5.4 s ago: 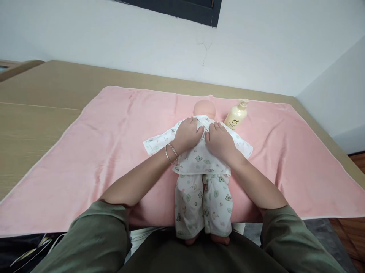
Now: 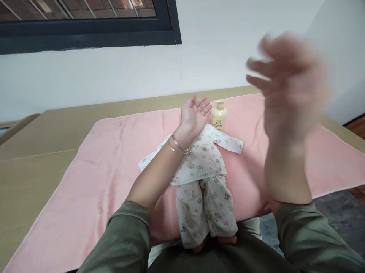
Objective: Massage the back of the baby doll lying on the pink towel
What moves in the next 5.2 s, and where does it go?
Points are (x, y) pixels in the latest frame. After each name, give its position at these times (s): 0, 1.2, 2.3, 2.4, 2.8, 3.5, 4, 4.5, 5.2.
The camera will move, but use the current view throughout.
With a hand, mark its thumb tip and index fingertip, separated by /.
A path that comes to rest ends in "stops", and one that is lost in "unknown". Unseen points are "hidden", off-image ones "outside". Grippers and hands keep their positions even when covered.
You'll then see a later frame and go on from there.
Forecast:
left hand: (196, 93)/(207, 95) (195, 130)/(208, 122) (204, 134)/(182, 117) unknown

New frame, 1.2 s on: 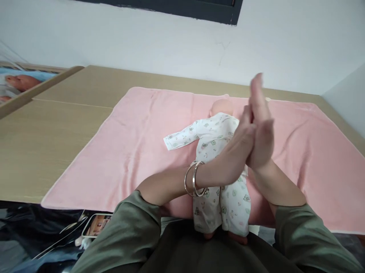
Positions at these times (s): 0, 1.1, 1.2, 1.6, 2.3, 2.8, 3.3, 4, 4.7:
left hand: (258, 122)/(262, 118) (247, 129)/(227, 106) unknown
right hand: (257, 124)/(245, 74) (210, 151)/(201, 121) (220, 130)/(211, 116) (217, 128)/(215, 120) (218, 134)/(216, 124) (223, 129)/(227, 122) (223, 129)/(223, 121) (222, 128)/(225, 120) (224, 131)/(226, 122)

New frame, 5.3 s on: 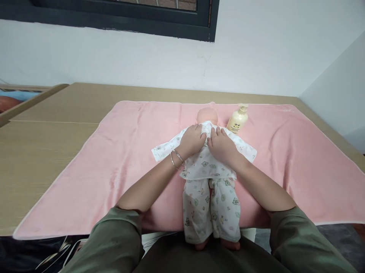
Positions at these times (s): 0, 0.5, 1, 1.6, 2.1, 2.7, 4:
left hand: (202, 133)/(204, 134) (204, 134)/(203, 129) (204, 135)/(205, 135) (206, 135)/(206, 132) (203, 133)/(202, 133) (199, 126)/(203, 129) (205, 131)/(207, 135)
right hand: (209, 137)/(211, 127) (210, 132)/(213, 124) (212, 134)/(212, 132) (212, 132)/(215, 129) (210, 134)/(211, 132) (205, 135)/(203, 126) (204, 137)/(200, 128)

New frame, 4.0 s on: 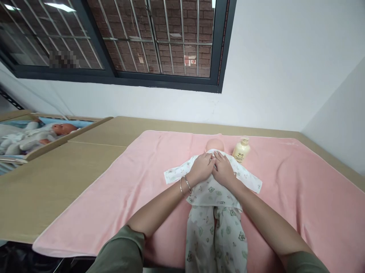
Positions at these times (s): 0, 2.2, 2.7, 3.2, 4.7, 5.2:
left hand: (213, 159)/(214, 162) outside outside (102, 238)/(111, 238) unknown

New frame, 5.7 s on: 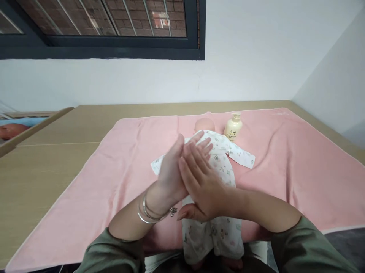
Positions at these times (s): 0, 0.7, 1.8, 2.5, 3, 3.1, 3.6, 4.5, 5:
baby doll in white patterned pajamas: (212, 186) (209, 177) stops
left hand: (182, 131)/(203, 129) (196, 137)/(198, 133) (198, 142)/(203, 137) (206, 147)/(205, 141) (204, 149)/(205, 145) (203, 146)/(203, 147) (204, 146)/(202, 139) (202, 148)/(204, 148) (203, 147)/(199, 144)
right hand: (167, 220)/(174, 159) (200, 149)/(193, 141) (205, 143)/(201, 138) (209, 141)/(211, 135) (210, 140)/(211, 135) (209, 142)/(211, 135) (209, 139)/(211, 133) (209, 144)/(213, 137) (209, 142)/(213, 135)

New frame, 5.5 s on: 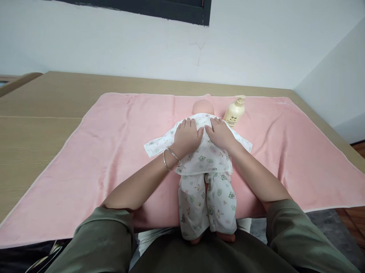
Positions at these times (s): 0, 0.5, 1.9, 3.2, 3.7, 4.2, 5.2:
left hand: (200, 128)/(195, 122) (200, 130)/(196, 124) (201, 132)/(197, 125) (186, 118)/(192, 115) unknown
right hand: (207, 125)/(209, 120) (207, 126)/(209, 124) (206, 124)/(209, 124) (194, 137)/(194, 125) (223, 112)/(224, 94) (235, 106)/(232, 90) (177, 184)/(186, 132)

